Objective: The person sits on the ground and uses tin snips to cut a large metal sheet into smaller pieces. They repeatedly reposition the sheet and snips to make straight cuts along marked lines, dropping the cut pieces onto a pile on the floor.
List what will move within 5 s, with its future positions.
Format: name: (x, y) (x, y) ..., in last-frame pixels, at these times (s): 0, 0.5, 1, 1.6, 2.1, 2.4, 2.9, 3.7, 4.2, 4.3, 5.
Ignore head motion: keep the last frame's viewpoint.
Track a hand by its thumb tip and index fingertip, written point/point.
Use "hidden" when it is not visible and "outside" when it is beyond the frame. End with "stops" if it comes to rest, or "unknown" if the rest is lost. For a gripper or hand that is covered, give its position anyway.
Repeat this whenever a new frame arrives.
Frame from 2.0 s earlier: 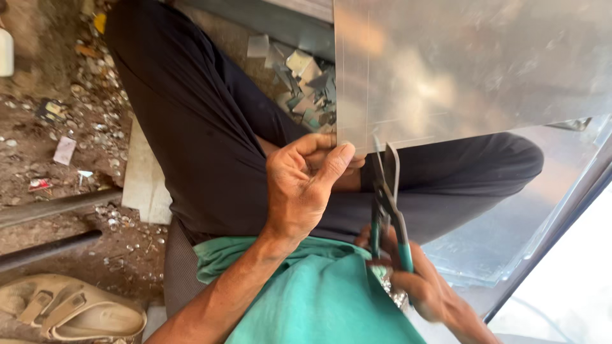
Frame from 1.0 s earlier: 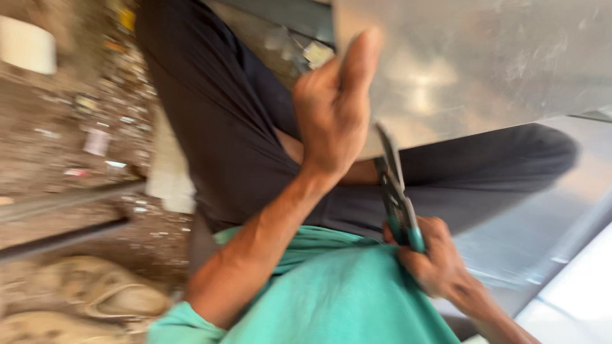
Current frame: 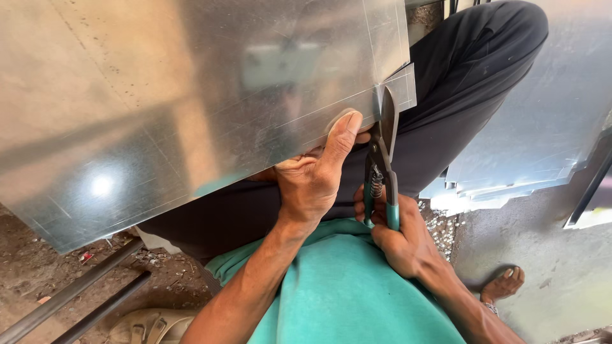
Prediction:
tin snips with teal handles: (382, 158) (377, 154) (363, 162) (313, 164) (330, 157) (334, 150) (401, 167) (410, 149) (385, 164) (387, 170) (301, 167)
large metal sheet: (201, 96) (149, 84) (122, 73) (272, 45) (271, 50) (252, 64) (223, 74) (221, 42) (164, 54) (149, 63) (270, 54)
left hand: (349, 129)/(348, 117) (326, 95)/(306, 89) (8, 196)/(31, 159) (216, 158)/(225, 148) (226, 162)/(233, 151) (109, 46)/(178, 104) (374, 120)/(373, 105) (369, 87)/(371, 78) (27, 166)/(63, 124) outside (213, 159)/(220, 152)
right hand: (385, 236)/(362, 204) (405, 200)/(403, 197) (381, 208)/(377, 202) (348, 255)/(312, 207) (358, 228)/(341, 216) (368, 225)/(353, 222) (393, 250)/(371, 204) (432, 201)/(429, 198) (392, 216)/(384, 213) (382, 222)/(374, 218) (338, 250)/(300, 206)

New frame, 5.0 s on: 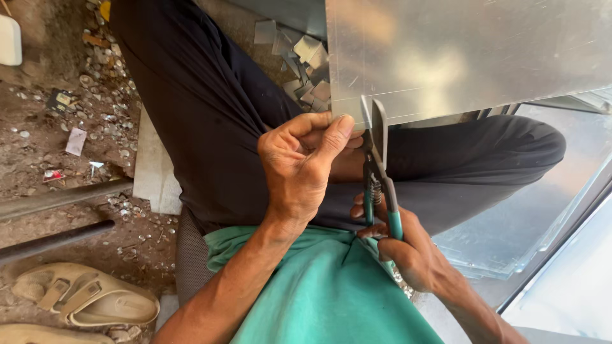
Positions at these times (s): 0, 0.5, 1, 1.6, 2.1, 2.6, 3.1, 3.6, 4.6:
tin snips with teal handles: (377, 168) (379, 168) (450, 200) (431, 185) (430, 186) (431, 203) (424, 195) (394, 180) (439, 208)
large metal sheet: (464, 55) (461, 60) (287, 37) (306, 53) (305, 43) (311, 29) (348, 37) (485, 56) (355, 37)
left hand: (347, 122)/(349, 120) (348, 89)/(341, 103) (406, 134)/(395, 149) (434, 143)/(431, 131) (443, 116)/(434, 115) (479, 122)/(455, 117) (228, 50)/(242, 53) (362, 120)/(367, 118) (413, 101)/(412, 139)
right hand: (390, 253)/(357, 204) (386, 234)/(376, 229) (430, 269)/(412, 230) (416, 253)/(401, 208) (438, 226)/(435, 225) (426, 254)/(416, 246) (419, 238)/(412, 233) (403, 259)/(368, 213) (436, 270)/(414, 236)

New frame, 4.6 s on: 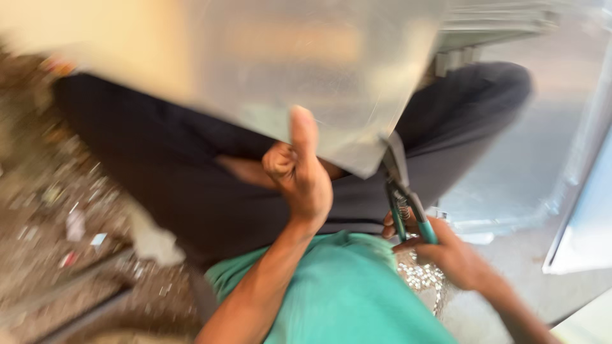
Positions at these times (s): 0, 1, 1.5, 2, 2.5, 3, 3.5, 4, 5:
tin snips with teal handles: (402, 189) (405, 176) (383, 184) (397, 167) (402, 166) (386, 168) (349, 178) (333, 164) (417, 174)
large metal sheet: (258, 57) (265, 60) (255, 44) (576, 114) (536, 148) stops
large metal sheet: outside outside outside outside outside outside (333, 27) (270, 69) (330, 58)
left hand: (315, 109)/(333, 141) (363, 110)/(363, 106) (326, 115)/(313, 94) (539, 160)/(525, 160) (556, 148)/(552, 136) (219, 62)/(179, 29) (264, 141)/(270, 136) (274, 136)/(276, 130) (409, 115)/(406, 107)
right hand: (414, 252)/(387, 223) (431, 211)/(429, 209) (394, 231)/(386, 229) (395, 231)/(390, 227) (394, 219)/(387, 217) (384, 216)/(376, 208) (382, 250)/(346, 217) (358, 239)/(326, 206) (412, 244)/(385, 203)

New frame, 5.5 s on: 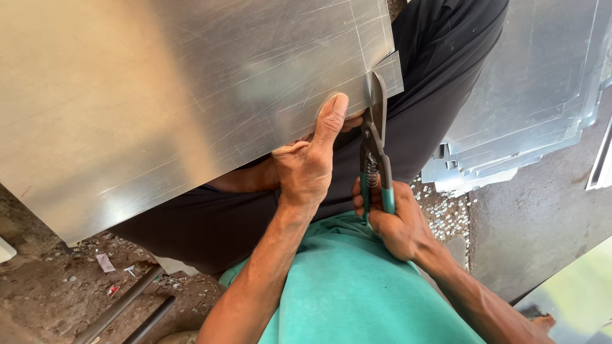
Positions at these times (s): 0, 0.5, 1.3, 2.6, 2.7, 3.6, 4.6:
tin snips with teal handles: (375, 148) (386, 154) (394, 150) (327, 169) (329, 167) (383, 151) (374, 170)
large metal sheet: (191, 91) (144, 94) (131, 108) (358, 27) (221, 141) (211, 94) (95, 130)
left hand: (338, 116)/(337, 103) (342, 89)/(330, 80) (41, 195)/(60, 200) (180, 106)/(210, 136) (127, 82)/(187, 142) (361, 112)/(360, 103) outside/(21, 182)
right hand: (380, 222)/(360, 199) (407, 198)/(400, 198) (409, 204)/(402, 206) (355, 232)/(343, 231) (354, 236)/(347, 234) (383, 223)/(363, 198) (381, 222)/(375, 223)

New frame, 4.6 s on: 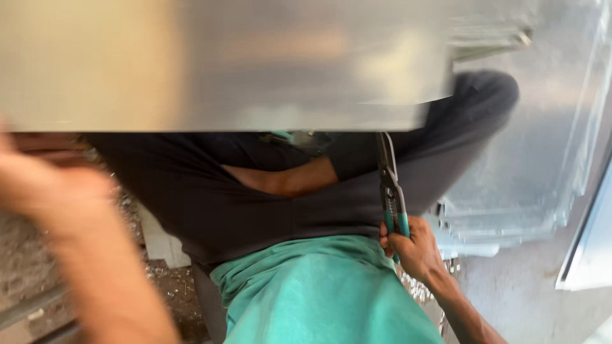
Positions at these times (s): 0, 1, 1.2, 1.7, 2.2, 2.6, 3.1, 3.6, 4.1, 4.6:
tin snips with teal handles: (390, 189) (347, 170) (346, 173) (405, 184) (395, 178) (406, 174) (385, 176) (364, 180) (363, 168) (405, 196)
large metal sheet: (220, 65) (402, 55) (395, 59) (233, 66) (266, 71) (260, 62) (253, 52) (407, 55) (420, 59) (330, 65)
left hand: (50, 128)/(104, 104) (290, 141)/(294, 139) (277, 57)/(279, 111) (365, 123)/(367, 122) (393, 127)/(392, 120) (383, 105)/(376, 104) (237, 112)/(256, 91) (306, 134)/(309, 130) (313, 140)/(318, 136) (315, 106)/(333, 144)
right hand: (389, 238)/(382, 239) (361, 237)/(345, 225) (359, 238)/(352, 235) (401, 254)/(377, 210) (392, 241)/(375, 213) (413, 210)/(413, 210) (408, 223)/(400, 226) (381, 250)/(352, 219) (379, 231)/(361, 221) (421, 253)/(394, 224)

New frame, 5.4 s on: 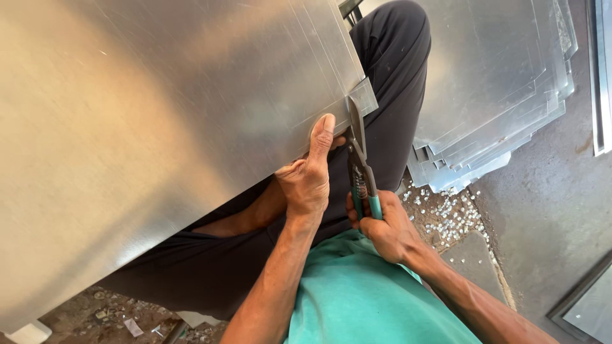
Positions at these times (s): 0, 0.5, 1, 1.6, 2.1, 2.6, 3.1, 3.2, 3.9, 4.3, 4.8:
tin snips with teal handles: (361, 162) (372, 170) (330, 184) (342, 153) (347, 166) (328, 179) (273, 201) (276, 205) (315, 194) (335, 168) (340, 157)
large metal sheet: (167, 119) (133, 113) (147, 93) (506, 45) (472, 85) stops
large metal sheet: (144, 46) (144, 46) (144, 46) (144, 46) (144, 46) (168, 76) (215, 91) (216, 98) (231, 91) (160, 172) (172, 169)
left hand: (329, 122)/(327, 117) (329, 122)/(320, 120) (255, 159)/(246, 142) (483, 113)/(483, 110) (108, 119)/(31, 99) (110, 256)/(133, 254) (180, 234)/(185, 223) (179, 236)/(184, 224) (101, 196)/(170, 204) (271, 148)/(269, 139) (285, 145)/(284, 135)
right hand: (366, 224)/(353, 213) (397, 205)/(391, 201) (355, 218)/(350, 209) (375, 213)/(374, 201) (371, 209)/(366, 204) (364, 230)/(345, 226) (326, 267)/(289, 232) (327, 268)/(292, 235) (355, 231)/(341, 223) (364, 243)/(331, 210) (360, 218)/(343, 211)

